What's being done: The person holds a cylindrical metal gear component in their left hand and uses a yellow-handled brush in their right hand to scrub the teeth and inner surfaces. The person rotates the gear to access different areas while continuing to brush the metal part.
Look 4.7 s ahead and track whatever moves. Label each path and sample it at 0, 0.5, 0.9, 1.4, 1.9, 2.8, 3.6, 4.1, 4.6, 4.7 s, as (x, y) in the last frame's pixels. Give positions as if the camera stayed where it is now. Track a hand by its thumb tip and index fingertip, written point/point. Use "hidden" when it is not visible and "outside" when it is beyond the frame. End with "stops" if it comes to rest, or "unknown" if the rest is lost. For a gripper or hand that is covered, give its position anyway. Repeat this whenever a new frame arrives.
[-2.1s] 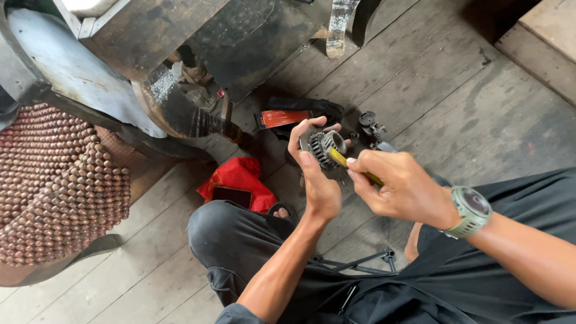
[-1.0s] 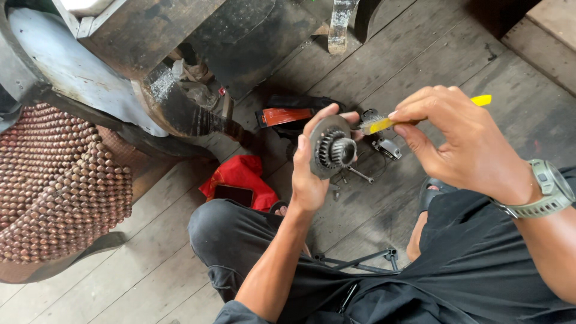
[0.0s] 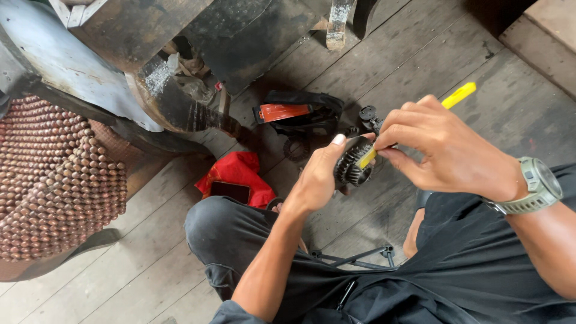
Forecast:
metal gear with round flange: (354, 166) (354, 166) (348, 163) (347, 162) (346, 159) (337, 152) (332, 141) (330, 141) (317, 140) (320, 141)
yellow-handled brush: (416, 125) (412, 127) (442, 105) (433, 121) (408, 156) (415, 149) (388, 181) (378, 184) (402, 156) (406, 147)
left hand: (340, 135)/(376, 137) (343, 137)/(373, 142) (332, 131)/(370, 150) (328, 133)/(377, 136) (319, 133)/(374, 138) (305, 123)/(365, 131) (296, 122)/(346, 114) (296, 129)/(338, 108) (280, 124)/(316, 108) (282, 124)/(319, 108)
right hand: (381, 153)/(379, 151) (381, 155)/(377, 152) (388, 127)/(390, 127) (400, 134)/(405, 129) (384, 159)/(384, 152) (394, 135)/(398, 128) (365, 153)/(371, 155) (362, 150)/(363, 148) (373, 145)/(375, 139) (372, 142)/(369, 136)

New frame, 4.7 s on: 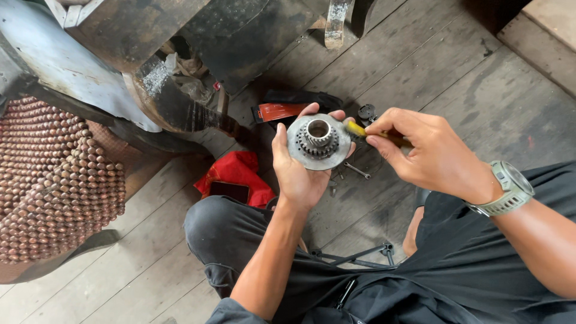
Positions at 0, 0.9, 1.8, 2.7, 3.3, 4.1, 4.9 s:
metal gear with round flange: (319, 140) (332, 152) stops
yellow-handled brush: (405, 146) (400, 123) (415, 118) (404, 164) (391, 183) (400, 162) (388, 179)
left hand: (281, 123)/(317, 108) (296, 122)/(349, 123) (295, 122)/(347, 122) (295, 119)/(345, 118) (293, 122)/(341, 115) (293, 123)/(337, 109) (297, 129)/(330, 112)
right hand: (370, 141)/(368, 135) (371, 142)/(371, 139) (384, 134)/(381, 130) (376, 144)/(372, 144) (364, 155)/(372, 161) (381, 143)/(387, 134) (360, 164)/(366, 162)

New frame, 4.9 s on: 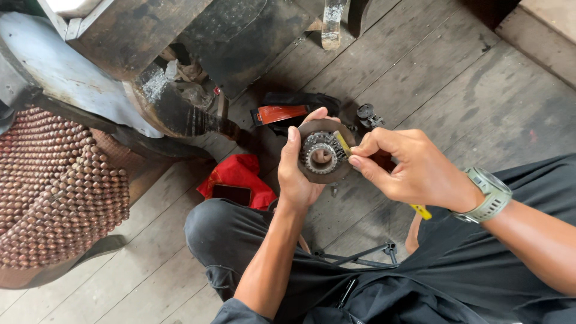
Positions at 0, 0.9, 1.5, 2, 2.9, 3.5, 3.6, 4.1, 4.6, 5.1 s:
metal gear with round flange: (324, 152) (324, 148) (329, 149) (326, 146) (324, 137) (326, 144) (324, 147) (321, 152) stops
yellow-handled brush: (382, 176) (403, 155) (397, 147) (391, 151) (416, 118) (408, 110) (400, 116) (394, 120) (388, 129) (386, 135)
left hand: (292, 130)/(324, 112) (289, 128)/(316, 108) (303, 127)/(331, 125) (299, 125)/(323, 114) (285, 120)/(314, 100) (314, 132)/(326, 100) (300, 129)/(326, 103) (291, 126)/(327, 116) stops
right hand: (354, 162)/(360, 160) (379, 140)/(382, 134) (367, 135)/(375, 141) (362, 146)/(372, 148) (387, 109)/(389, 97) (378, 136)/(372, 140) (375, 143)/(367, 145) (371, 140)/(364, 154) (369, 150)/(356, 162) (366, 153)/(357, 168)

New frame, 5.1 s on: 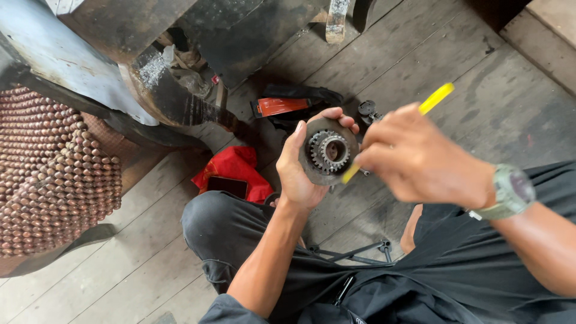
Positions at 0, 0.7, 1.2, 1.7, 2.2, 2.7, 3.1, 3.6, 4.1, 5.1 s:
yellow-handled brush: (397, 133) (387, 140) (402, 124) (391, 135) (395, 133) (399, 129) (400, 128) (388, 140) (394, 134) (384, 142)
left hand: (301, 123)/(337, 112) (299, 123)/(336, 113) (298, 124)/(334, 113) (302, 126)/(337, 116) (300, 125)/(334, 114) (300, 131)/(332, 116) (299, 131)/(330, 114) (300, 131)/(329, 116) (296, 132)/(324, 113) (293, 132)/(320, 113)
right hand: (376, 151)/(364, 166) (364, 163)/(357, 173) (377, 146)/(371, 157) (368, 158)/(363, 169) (367, 158)/(374, 168) (380, 147)/(375, 162) (374, 148)/(375, 157) (368, 161)/(367, 172) (364, 158)/(376, 166) (358, 162)/(361, 171)

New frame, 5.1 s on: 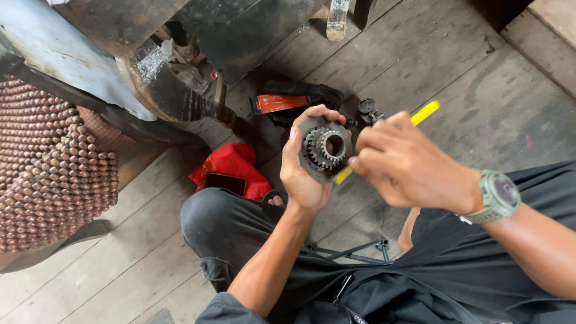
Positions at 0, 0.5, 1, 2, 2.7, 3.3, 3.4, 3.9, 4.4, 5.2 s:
metal gear with round flange: (325, 148) (324, 150) (327, 151) (326, 150) (324, 150) (327, 150) (325, 150) (328, 151) (325, 149) (321, 133)
yellow-handled brush: (386, 142) (401, 126) (384, 144) (388, 140) (398, 130) (392, 137) (402, 127) (387, 144) (415, 118) (400, 153)
left hand: (295, 131)/(322, 111) (293, 133)/(320, 113) (296, 132)/(324, 113) (295, 134)/(320, 114) (294, 136)/(318, 115) (296, 134)/(323, 113) (293, 132)/(322, 112) (296, 133)/(326, 114) (290, 128)/(324, 109) (314, 128)/(303, 98)
right hand: (359, 162)/(362, 171) (370, 143)/(374, 152) (356, 165)/(366, 174) (358, 160)/(372, 168) (378, 148)/(375, 157) (374, 155)/(367, 166) (370, 144)/(383, 155) (362, 162)/(364, 173) (389, 137)/(380, 147) (373, 140)/(374, 133)

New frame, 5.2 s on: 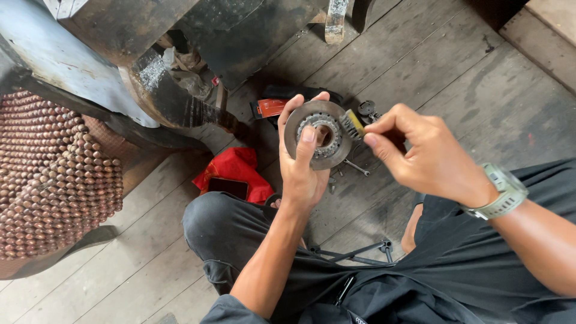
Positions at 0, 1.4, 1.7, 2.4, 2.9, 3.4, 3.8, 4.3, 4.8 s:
yellow-handled brush: (396, 153) (378, 164) (381, 161) (379, 165) (380, 166) (373, 175) (373, 175) (376, 169) (378, 167)
left hand: (310, 131)/(299, 102) (324, 133)/(306, 104) (326, 135)/(308, 105) (321, 134)/(304, 105) (325, 136)/(308, 105) (312, 131)/(297, 101) (314, 132)/(298, 102) (317, 134)/(301, 103) (326, 137)/(309, 104)
right hand: (370, 141)/(371, 134) (360, 141)/(369, 143) (364, 137)/(370, 141) (359, 142)/(368, 145) (361, 143)/(370, 147) (352, 155)/(361, 158) (352, 155)/(363, 157) (354, 148)/(366, 151) (360, 145)/(369, 148)

